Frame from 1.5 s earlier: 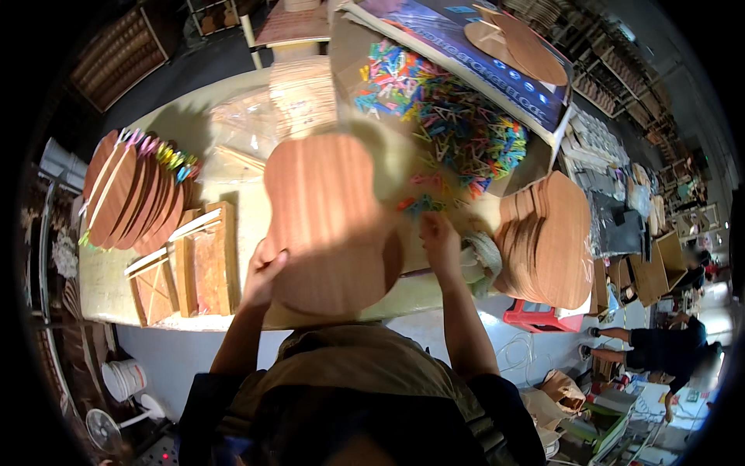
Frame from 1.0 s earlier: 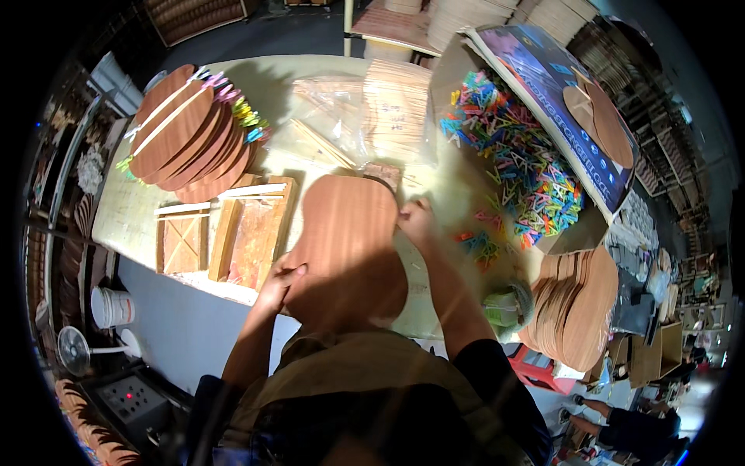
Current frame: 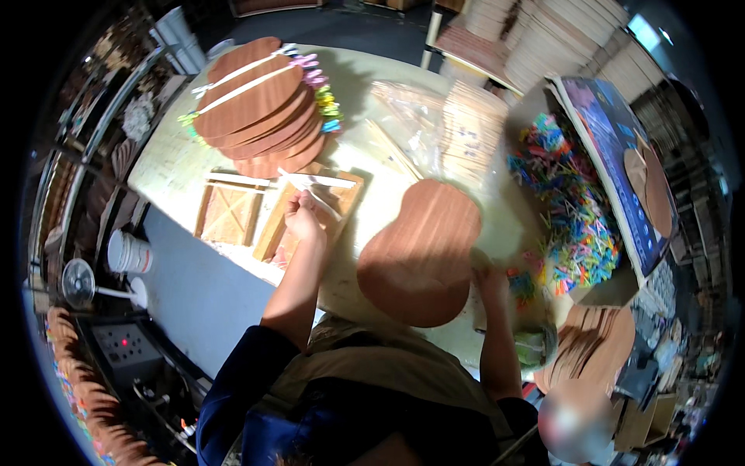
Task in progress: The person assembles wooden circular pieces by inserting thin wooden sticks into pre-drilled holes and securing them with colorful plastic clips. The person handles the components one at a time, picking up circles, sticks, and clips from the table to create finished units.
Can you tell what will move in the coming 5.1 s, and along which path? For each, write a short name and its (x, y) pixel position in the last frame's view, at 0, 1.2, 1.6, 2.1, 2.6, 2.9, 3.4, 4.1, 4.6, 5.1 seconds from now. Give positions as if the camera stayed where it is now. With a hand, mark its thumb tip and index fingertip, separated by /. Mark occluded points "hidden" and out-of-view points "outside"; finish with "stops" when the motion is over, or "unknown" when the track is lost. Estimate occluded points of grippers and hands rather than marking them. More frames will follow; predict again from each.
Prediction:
thin wooden stick: (310, 195) (432, 243) (427, 241) (415, 238) (424, 241) stops
blue clothespin: hidden hidden (449, 212) (389, 215) (388, 226) (387, 222) stops
orange clothespin: hidden (492, 226) (445, 195) (439, 195) (439, 195) (439, 202) (448, 211) hidden hidden hidden
left hand: (305, 192)/(305, 193) (429, 243)/(430, 243) (432, 243)/(433, 244) (432, 243)/(440, 241) (431, 246)/(441, 241) (431, 248)/(436, 243) (433, 246)/(440, 241) (433, 245)/(441, 238) (296, 190)/(296, 188) (231, 193)/(230, 199)
right hand: (473, 268)/(485, 268) (488, 233)/(492, 228) (446, 214)/(451, 200) (383, 204)/(381, 201) (379, 216)/(379, 215) (441, 204)/(442, 197) (391, 203)/(396, 206) (419, 205)/(420, 195) (492, 280)/(494, 278) (475, 300)/(481, 291)

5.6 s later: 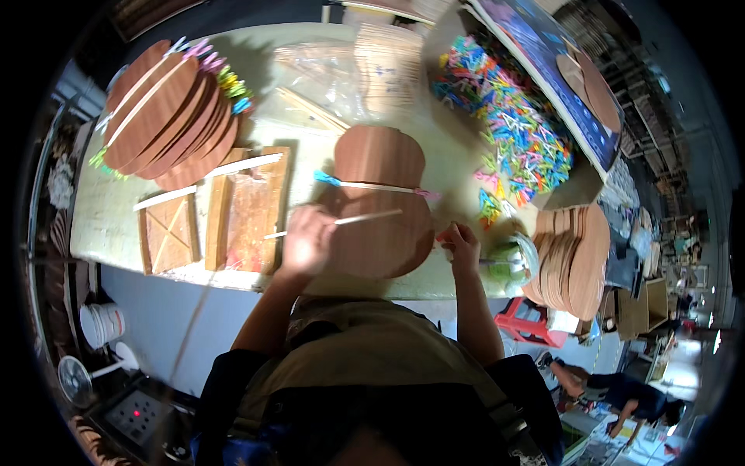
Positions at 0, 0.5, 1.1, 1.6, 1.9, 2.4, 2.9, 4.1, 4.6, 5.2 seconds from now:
guitar-shaped wooden panel: (376, 204) (376, 204) (376, 204) (376, 204) (376, 204) (376, 204) (376, 204) (142, 93) stops
guitar-shaped wooden panel with chalk marks: (589, 262) (589, 262) (589, 262) (589, 262) (589, 262) (589, 262) (589, 262) (620, 247) (380, 208) (376, 203)
thin wooden stick: (334, 223) (378, 224) (375, 224) (374, 224) (371, 226) (356, 224) (374, 225) (140, 96) stops
orange clothespin: hidden (437, 230) (199, 47) stops
blue clothespin: hidden hidden (445, 189) (437, 164) (429, 140) (307, 214) (92, 151) stops
left hand: (327, 223)/(326, 221) (377, 225)/(377, 224) (379, 222)/(377, 223) (378, 224)/(378, 223) (376, 228)/(377, 226) (379, 226)/(386, 215) (361, 241)/(362, 235) (121, 155)/(116, 161) (341, 220)/(336, 204) (239, 174)/(242, 176)
right hand: (453, 228)/(450, 227) (448, 231)/(446, 233) (463, 200)/(467, 195) (426, 183)/(442, 178) (418, 147)/(427, 137) (295, 210)/(292, 209) (512, 166)/(526, 142) (632, 295)/(629, 288) (433, 250)/(432, 252) (450, 212)/(463, 208)

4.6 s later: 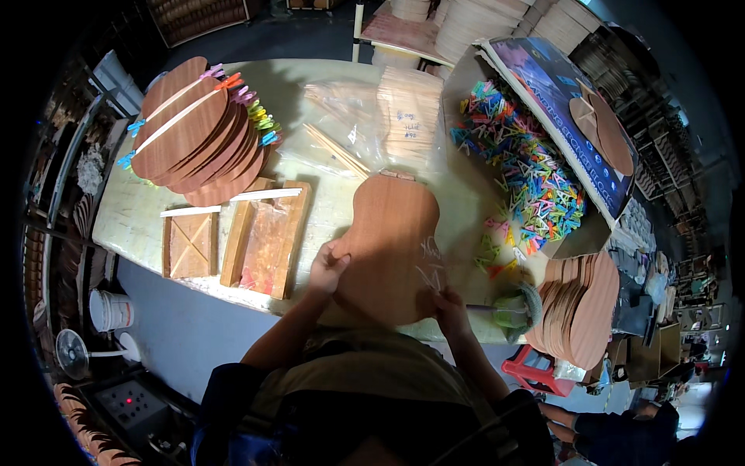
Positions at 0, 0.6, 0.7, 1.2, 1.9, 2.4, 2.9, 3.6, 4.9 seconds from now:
thin wooden stick: (265, 196) (265, 196) (264, 200) (270, 207) (365, 227) (391, 228) (390, 228) (390, 229) hidden
thin wooden stick: (265, 192) (265, 192) (265, 192) (273, 203) (268, 218) stops
green clothespin: hidden hidden hidden hidden hidden (453, 244) (434, 238) stops
left hand: (350, 257)/(346, 242) (260, 205)/(263, 207) (261, 199)/(265, 201) (264, 208)/(265, 206) (350, 236)/(349, 231) (392, 229)/(391, 229) (394, 231)/(394, 230) (395, 232)/(394, 231) (396, 232)/(400, 226)
right hand: (437, 292)/(435, 293) (458, 256)/(472, 252) (457, 255)/(472, 252) (460, 259)/(469, 252) (451, 277)/(450, 261) (456, 250)/(454, 250) (446, 239)/(444, 238) (460, 206)/(464, 198) (338, 216)/(334, 215)

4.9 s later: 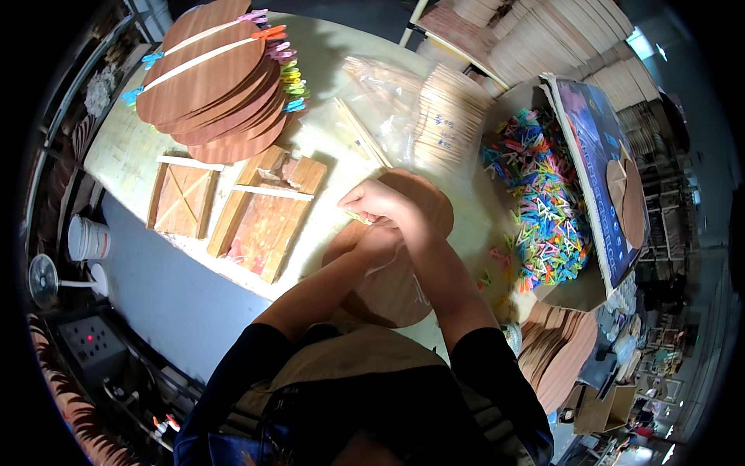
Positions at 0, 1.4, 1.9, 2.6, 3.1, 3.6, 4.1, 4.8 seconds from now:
thin wooden stick: (190, 163) (196, 163) (191, 160) (394, 277) (389, 275) (382, 274) (357, 263) (186, 54)
pink clothespin: hidden hidden hidden (450, 296) (266, 20) stops
pink clothespin: hidden hidden hidden (457, 268) (445, 252) (428, 229) (322, 241) (123, 90)
left hand: (405, 239)/(411, 234) (190, 161)/(193, 166) (196, 190)/(198, 186) (387, 270)/(387, 269) (387, 269)/(387, 269) (388, 270)/(387, 268) (387, 269)/(393, 267) (333, 280)/(324, 269)
right hand: (349, 206)/(344, 203) (460, 272)/(473, 260) (458, 263)/(464, 263) (453, 295)/(451, 296) (457, 273)/(458, 265) (425, 216)/(428, 211) (314, 236)/(314, 234) (563, 381)/(568, 380)

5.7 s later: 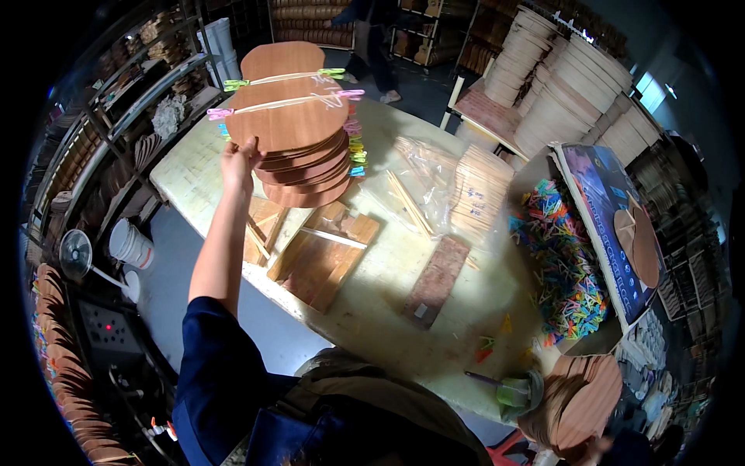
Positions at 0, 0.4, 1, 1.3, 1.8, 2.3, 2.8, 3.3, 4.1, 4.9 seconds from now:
guitar-shaped wooden panel: (589, 402) (622, 408) (422, 295) stops
thin wooden stick: (334, 238) (334, 238) (334, 238) (333, 239) (345, 233) (428, 283) (411, 275) (411, 275) (433, 282) (432, 283)
thin wooden stick: hidden hidden hidden (333, 236) (350, 227) (441, 289) (350, 236) (329, 242) stops
orange clothespin: (483, 353) (483, 353) (483, 353) (483, 345) (483, 332) (482, 318) (485, 333) (487, 333) (472, 308) (471, 307)
green clothespin: (485, 341) (485, 341) (485, 341) (485, 341) (485, 341) (485, 341) (485, 341) (485, 341) (485, 341) (487, 309)
left hand: (253, 139)/(250, 138) (249, 135)/(232, 138) (302, 221)/(300, 221) (328, 238)/(329, 241) (347, 238)/(349, 238) (436, 287)/(435, 286) (346, 233)/(348, 234) (356, 251)/(349, 246) (437, 284)/(436, 285) (437, 288)/(436, 286)
right hand: (590, 417)/(593, 416) (605, 421)/(607, 418) (460, 344)/(455, 340) (482, 350)/(485, 343) (465, 337)/(473, 332) (486, 319)/(487, 319) (492, 333)/(491, 332) (494, 334)/(493, 333) (478, 316)/(477, 317) (486, 313)/(495, 306)

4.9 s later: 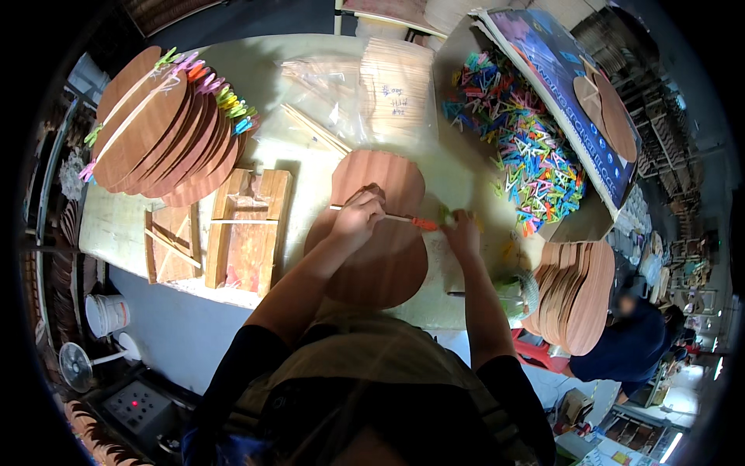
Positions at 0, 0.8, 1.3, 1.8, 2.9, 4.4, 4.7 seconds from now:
thin wooden stick: (372, 213) (364, 212) (380, 213) (389, 212) stops
thin wooden stick: (173, 246) (173, 246) (173, 246) (173, 246) (184, 211) (386, 259) (382, 258)
green clothespin: (447, 217) (334, 191) (336, 205) stops
yellow clothespin: (475, 223) (475, 223) (475, 223) (485, 239) (462, 254) (447, 266) hidden
yellow clothespin: (510, 250) (510, 250) (510, 250) hidden hidden (430, 210) (415, 192)
left hand: (380, 215)/(378, 214) (382, 217)/(385, 214) (376, 214)/(377, 213) (268, 204)/(264, 195) (192, 235)/(193, 234) (386, 259)/(385, 259) (388, 258)/(388, 257)
right hand: (447, 220)/(454, 209) (320, 181)/(317, 177) (388, 173)/(401, 160) (477, 232)/(484, 228) (477, 249)/(471, 244) (442, 208)/(436, 199) (412, 188)/(423, 184)

